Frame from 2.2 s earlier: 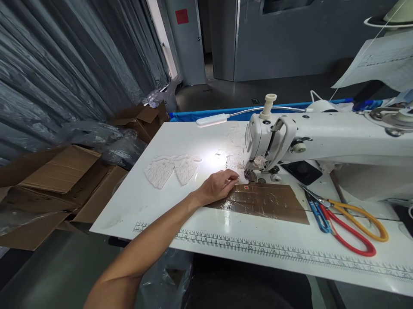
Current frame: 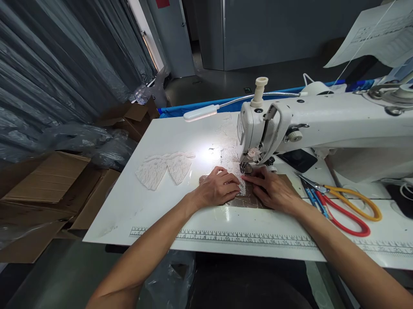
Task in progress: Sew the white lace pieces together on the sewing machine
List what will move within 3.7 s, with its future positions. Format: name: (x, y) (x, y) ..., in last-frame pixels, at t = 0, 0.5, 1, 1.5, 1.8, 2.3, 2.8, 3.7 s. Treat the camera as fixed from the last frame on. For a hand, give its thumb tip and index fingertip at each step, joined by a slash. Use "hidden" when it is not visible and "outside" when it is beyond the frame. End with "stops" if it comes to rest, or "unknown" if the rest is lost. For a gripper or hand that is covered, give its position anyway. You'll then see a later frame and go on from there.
white lace piece: (232, 173) (232, 170) (231, 166) (230, 163) (229, 161) (228, 156) stops
left hand: (239, 192)/(239, 193) (239, 198)/(236, 196) (238, 199)/(238, 194) (240, 196)/(240, 186) (240, 193)/(240, 182) (241, 191)/(240, 177) (242, 191)/(241, 173) (241, 191)/(242, 171)
right hand: (254, 188)/(242, 177) (253, 190)/(241, 181) (253, 190)/(240, 182) (253, 186)/(241, 177) (253, 188)/(241, 181) (253, 184)/(243, 176) (265, 167)/(261, 175) (260, 176)/(257, 177)

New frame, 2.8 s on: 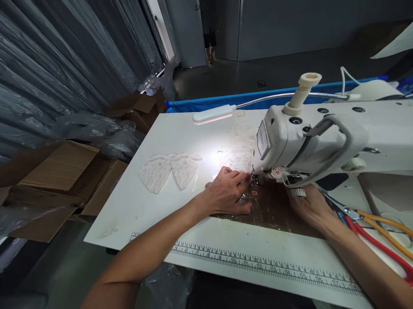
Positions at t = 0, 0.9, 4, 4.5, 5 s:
white lace piece: (240, 160) (239, 159) (239, 147) stops
white lace piece: hidden hidden (160, 178) (155, 181) (231, 206)
left hand: (253, 204)/(252, 182) (252, 204)/(254, 181) (155, 164)/(158, 162) (162, 169)/(165, 171) (260, 267)/(263, 251)
right hand: (283, 180)/(276, 187) (276, 190)/(271, 189) unknown

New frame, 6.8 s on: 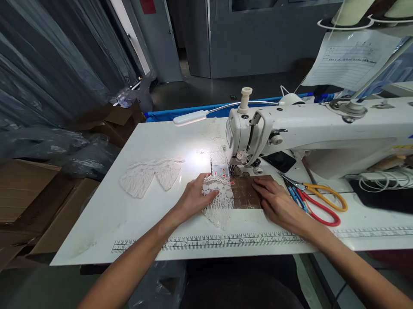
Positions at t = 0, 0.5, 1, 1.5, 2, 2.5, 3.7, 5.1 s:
left hand: (218, 192)/(211, 178) (218, 191)/(207, 175) (214, 187)/(203, 173) (215, 189)/(208, 177) (212, 190)/(203, 171) (224, 217)/(222, 216) (222, 213)/(223, 213) (223, 207)/(221, 198)
right hand: (264, 200)/(251, 189) (251, 200)/(233, 192) (238, 186)/(224, 178) (238, 192)/(227, 183) (238, 194)/(226, 184) (240, 191)/(227, 183) (240, 195)/(226, 185) (242, 204)/(228, 198)

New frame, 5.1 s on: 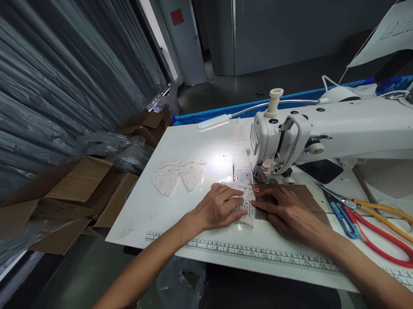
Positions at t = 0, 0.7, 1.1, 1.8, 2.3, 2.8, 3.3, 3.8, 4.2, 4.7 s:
white lace piece: (239, 201) (237, 202) (238, 202) (241, 204) (245, 196) (245, 196) (245, 194) (246, 193) (245, 189) (245, 181)
left hand: (246, 214)/(244, 204) (235, 182)/(229, 187) (236, 180)/(230, 184) (252, 208)/(253, 191) (255, 196)/(254, 185) (253, 195)/(255, 184) (253, 196)/(255, 183) (253, 194)/(254, 187) (254, 202)/(255, 195) (256, 197)/(255, 186)
right hand: (268, 214)/(251, 205) (269, 214)/(250, 206) (269, 214)/(250, 205) (269, 212)/(251, 203) (269, 207)/(253, 193) (269, 207)/(253, 193) (270, 207)/(254, 193) (270, 206)/(255, 195) (269, 206)/(254, 192) (267, 199)/(255, 186)

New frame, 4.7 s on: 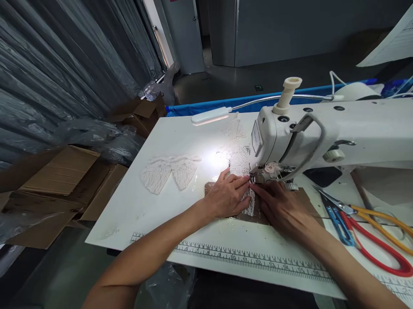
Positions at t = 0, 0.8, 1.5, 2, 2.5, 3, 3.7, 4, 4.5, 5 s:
white lace piece: (241, 181) (242, 179) (243, 183) (242, 181) (242, 178) (241, 179) (241, 174) (240, 169) (238, 165) (237, 163)
left hand: (252, 199)/(251, 187) (248, 208)/(243, 203) (247, 194)/(247, 193) (248, 203)/(248, 204) (249, 205)/(246, 205) (248, 206)/(244, 208) (245, 217)/(247, 207) (246, 215)/(249, 201) (251, 210)/(249, 193) (252, 208)/(248, 188)
right hand: (263, 201)/(251, 186) (281, 200)/(265, 190) (261, 205)/(253, 195) (265, 220)/(249, 208) (265, 198)/(253, 186) (265, 201)/(252, 189) (266, 199)/(252, 192) (265, 195)/(253, 188) stops

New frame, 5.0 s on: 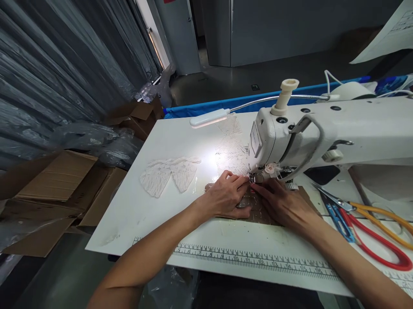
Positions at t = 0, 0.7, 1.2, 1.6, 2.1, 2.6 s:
left hand: (253, 208)/(249, 189) (254, 209)/(252, 180) stops
right hand: (265, 195)/(252, 186) (267, 186)/(263, 181) (277, 185)/(270, 191) (277, 182)/(271, 186) (277, 182)/(274, 188) (275, 182)/(269, 186)

